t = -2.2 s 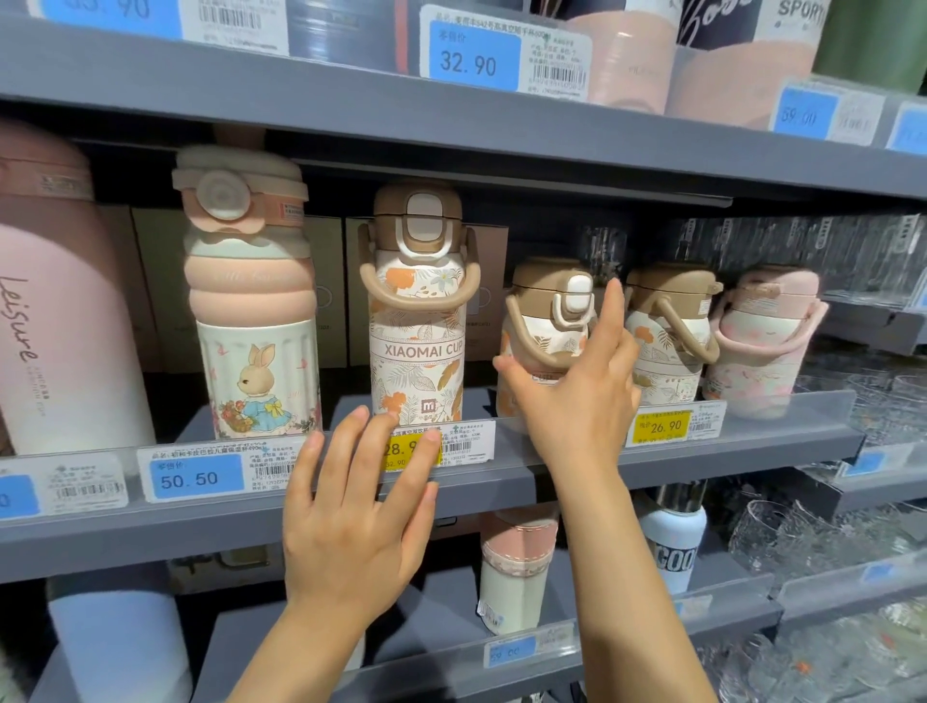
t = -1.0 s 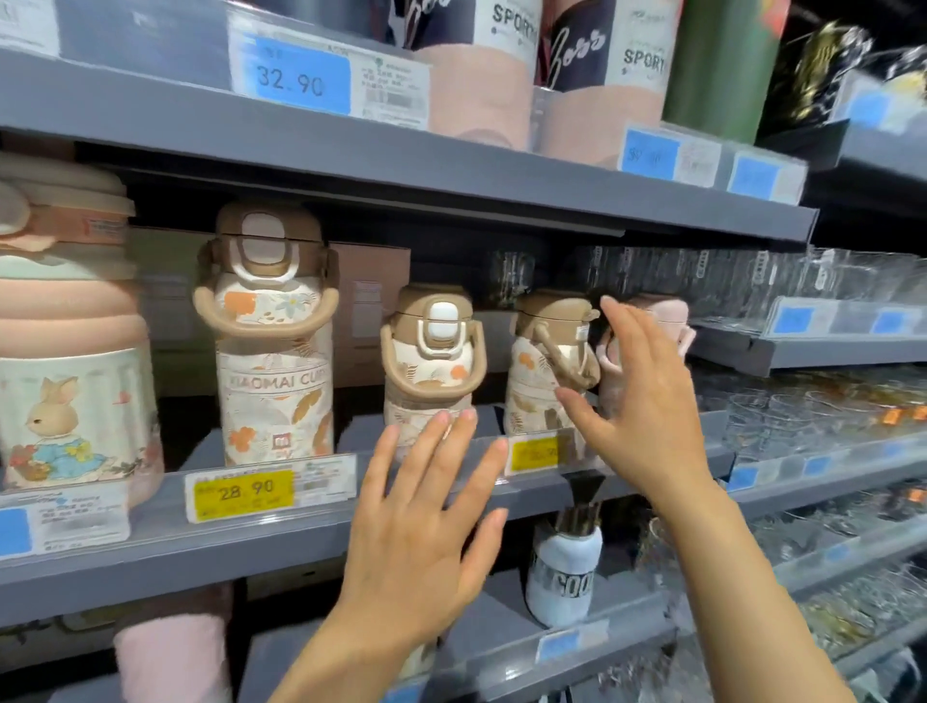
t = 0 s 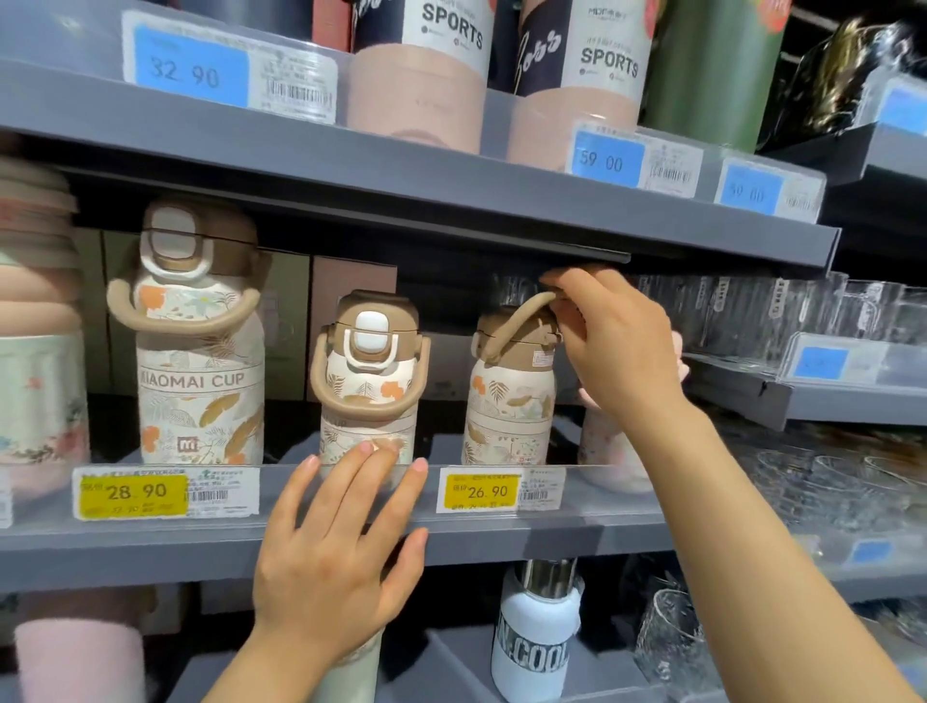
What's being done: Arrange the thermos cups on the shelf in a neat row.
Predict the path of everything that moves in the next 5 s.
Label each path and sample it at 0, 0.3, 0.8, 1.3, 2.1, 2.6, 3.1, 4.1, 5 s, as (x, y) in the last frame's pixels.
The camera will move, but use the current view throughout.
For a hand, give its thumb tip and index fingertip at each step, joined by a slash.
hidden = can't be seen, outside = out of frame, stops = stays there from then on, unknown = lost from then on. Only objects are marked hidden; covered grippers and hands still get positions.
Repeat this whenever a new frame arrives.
short pink thermos with handle: (616, 428) (616, 428) (616, 428) (616, 428) (616, 428) (616, 428) (616, 428) (616, 428) (627, 406)
right hand: (558, 305)/(549, 282) (565, 311)/(543, 273) (446, 380)/(540, 285) (485, 395)/(537, 291) (504, 403)/(509, 359) (494, 404)/(508, 360) (542, 413)/(548, 325) (460, 417)/(543, 317) (583, 413)/(663, 326)

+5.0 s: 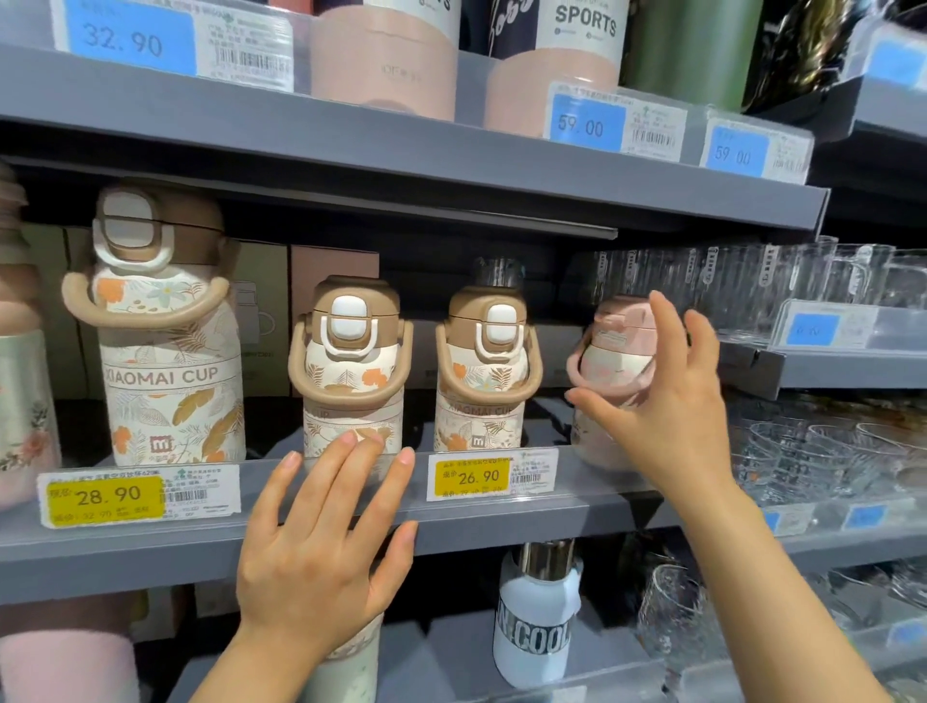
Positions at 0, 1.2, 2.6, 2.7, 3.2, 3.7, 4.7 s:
short pink thermos with handle: (618, 383) (588, 386) (579, 384) (582, 385) (601, 384) (606, 384) (612, 384)
left hand: (398, 503)/(396, 437) (399, 502)/(395, 438) (400, 512)/(396, 444) (403, 507)/(398, 442) (519, 476)/(508, 417) (520, 480)/(498, 426) (519, 489)/(501, 429)
right hand: (574, 392)/(652, 299) (548, 403)/(606, 305) (594, 276)/(627, 282) (612, 274)/(635, 268) (614, 343)/(636, 290) (606, 375)/(641, 334) (613, 385)/(640, 306)

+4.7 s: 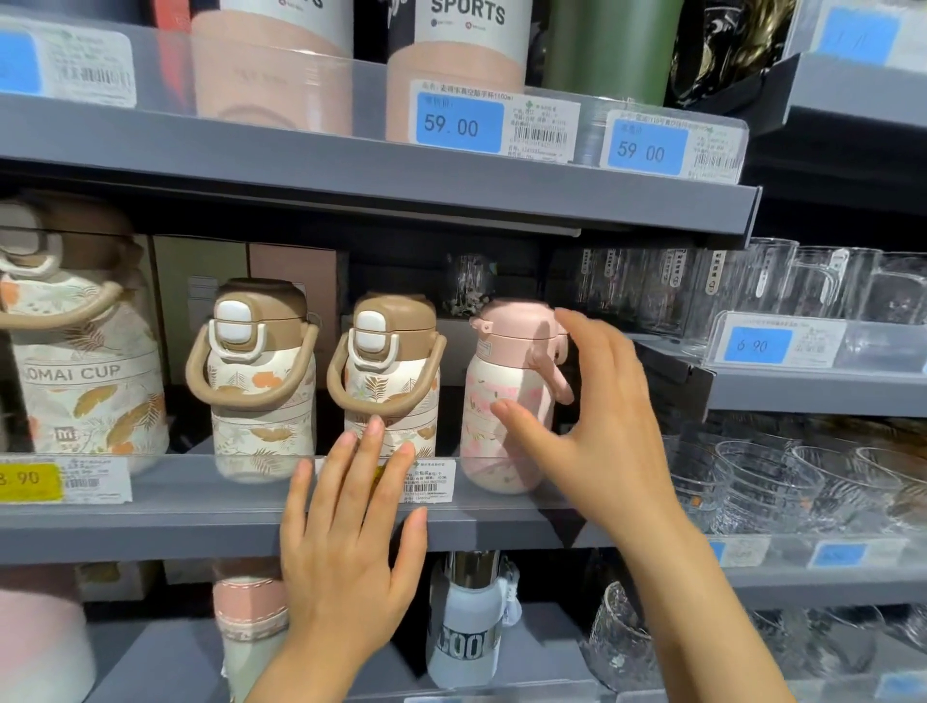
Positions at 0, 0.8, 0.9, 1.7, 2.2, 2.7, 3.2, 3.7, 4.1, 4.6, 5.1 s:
short leaf-print thermos with brown lid: (391, 386) (391, 386) (391, 386) (391, 386) (391, 386) (391, 386) (400, 382) (385, 384) (397, 383) (400, 384) (412, 382)
short pink thermos with handle: (511, 397) (521, 393) (520, 392) (531, 393) (535, 389) (522, 383) (522, 376) (522, 376) (522, 376) (522, 376) (527, 388)
left hand: (412, 498)/(398, 436) (413, 494)/(397, 432) (413, 494)/(397, 433) (412, 499)/(399, 434) (413, 498)/(396, 434) (377, 513)/(362, 444) (352, 507)/(332, 441) stops
right hand: (500, 400)/(551, 314) (502, 383)/(543, 292) (501, 396)/(541, 295) (494, 418)/(546, 320) (495, 408)/(549, 316) (460, 395)/(527, 308) (381, 412)/(386, 294) (377, 438)/(351, 312) (383, 425)/(374, 305) (373, 429)/(390, 317) (490, 402)/(544, 302)

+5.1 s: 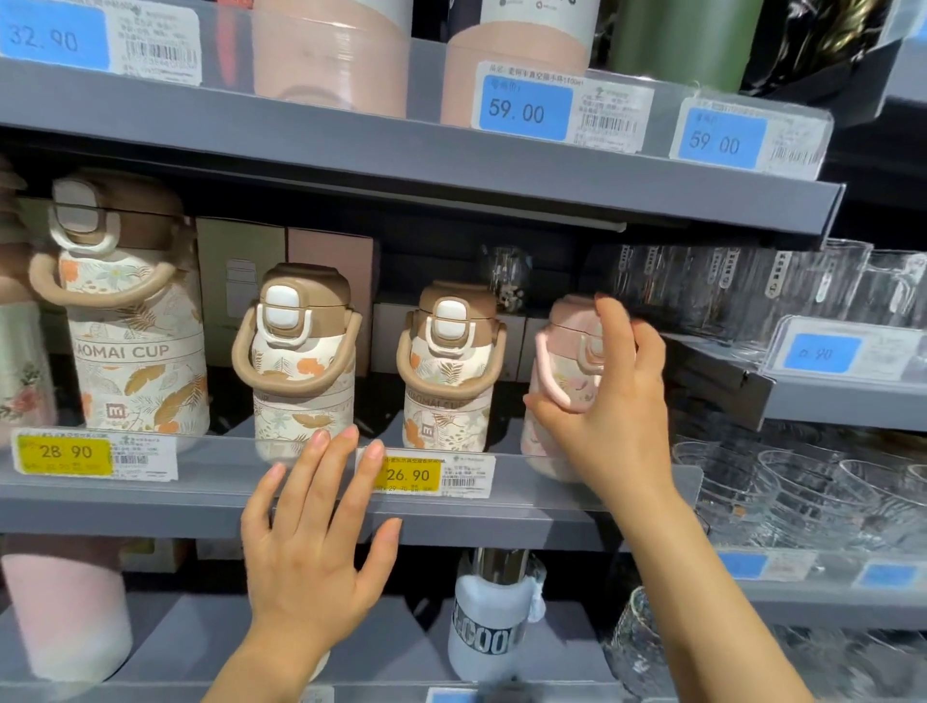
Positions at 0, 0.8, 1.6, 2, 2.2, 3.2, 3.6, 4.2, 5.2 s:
short pink thermos with handle: (572, 387) (595, 390) hidden hidden hidden hidden hidden hidden hidden
left hand: (387, 497)/(368, 433) (379, 493)/(361, 433) outside outside outside outside outside outside outside
right hand: (529, 399)/(593, 299) (550, 462)/(608, 395) outside outside outside outside outside outside outside

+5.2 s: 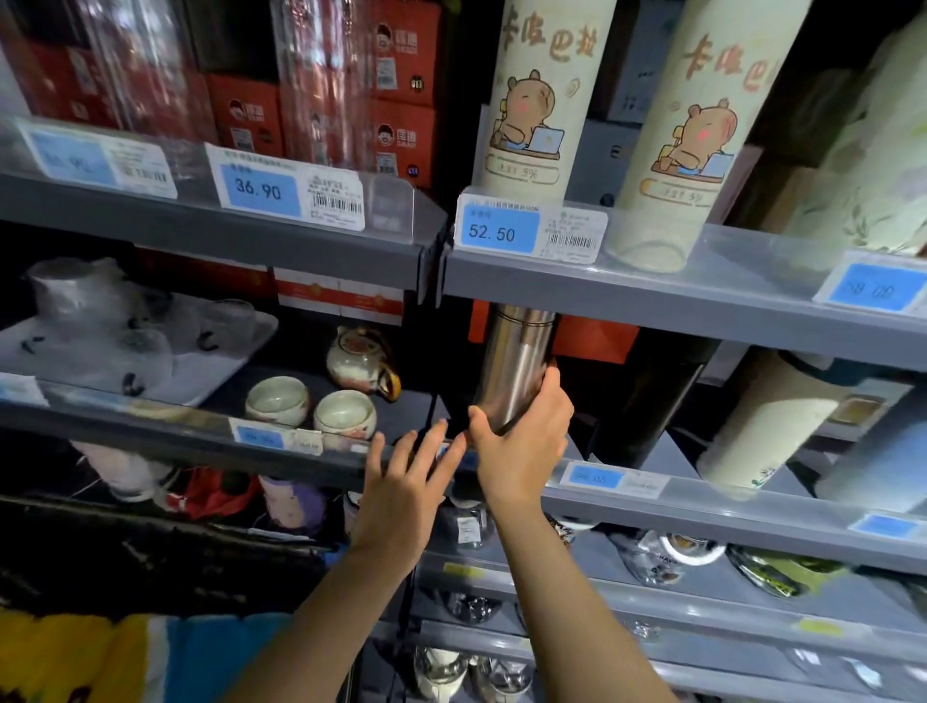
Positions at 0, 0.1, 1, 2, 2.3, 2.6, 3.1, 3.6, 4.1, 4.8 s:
left hand: (422, 520)/(447, 436) (428, 521)/(447, 438) (419, 550)/(452, 438) (417, 552)/(448, 442) (421, 550)/(450, 438) (421, 548)/(451, 438) (435, 532)/(455, 432) (484, 490)/(449, 433) (479, 475)/(441, 432) (477, 475)/(443, 428)
right hand: (474, 407)/(549, 369) (473, 412)/(548, 371) (474, 409)/(559, 368) (474, 408)/(552, 369) (464, 400)/(545, 373) (461, 403)/(543, 370) (489, 420)/(550, 374) (621, 419)/(695, 381) (606, 421)/(669, 385) (599, 426)/(670, 386)

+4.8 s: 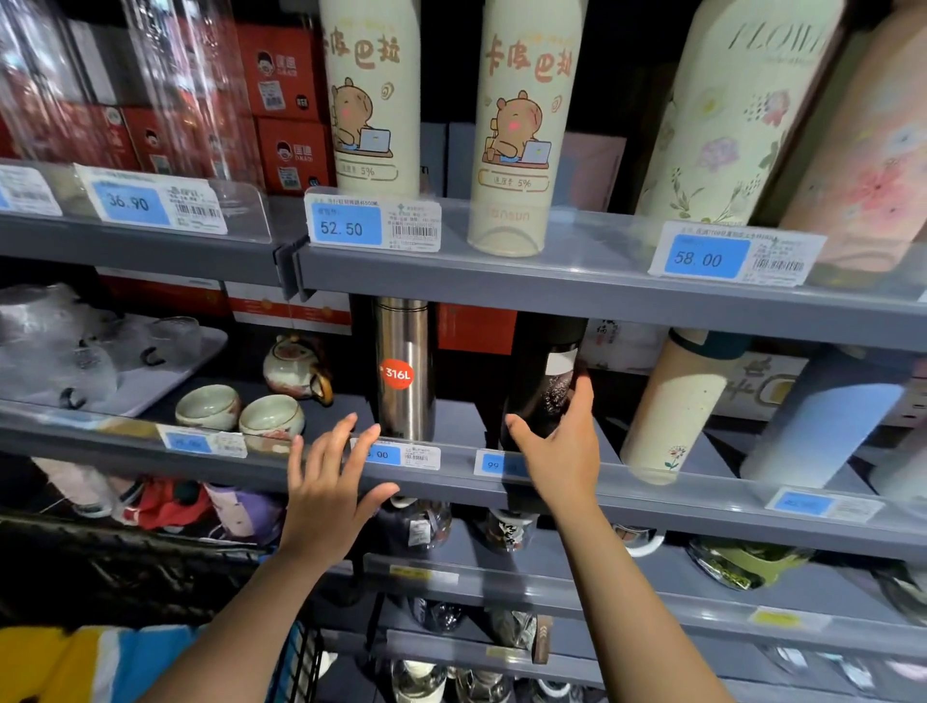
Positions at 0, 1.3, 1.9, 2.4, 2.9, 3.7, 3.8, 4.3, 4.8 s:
black thermos with speckled pattern: (543, 381) (526, 384) stops
left hand: (392, 469)/(363, 425) (391, 491)/(369, 434) (477, 492)/(465, 439) (486, 497)/(467, 441) stops
right hand: (507, 415)/(579, 373) (498, 412)/(566, 368) (580, 437)/(636, 405) (650, 424)/(735, 389) (625, 426)/(706, 395) (623, 426)/(702, 400) (620, 426)/(706, 401) (632, 434)/(706, 399) (615, 472)/(694, 436)

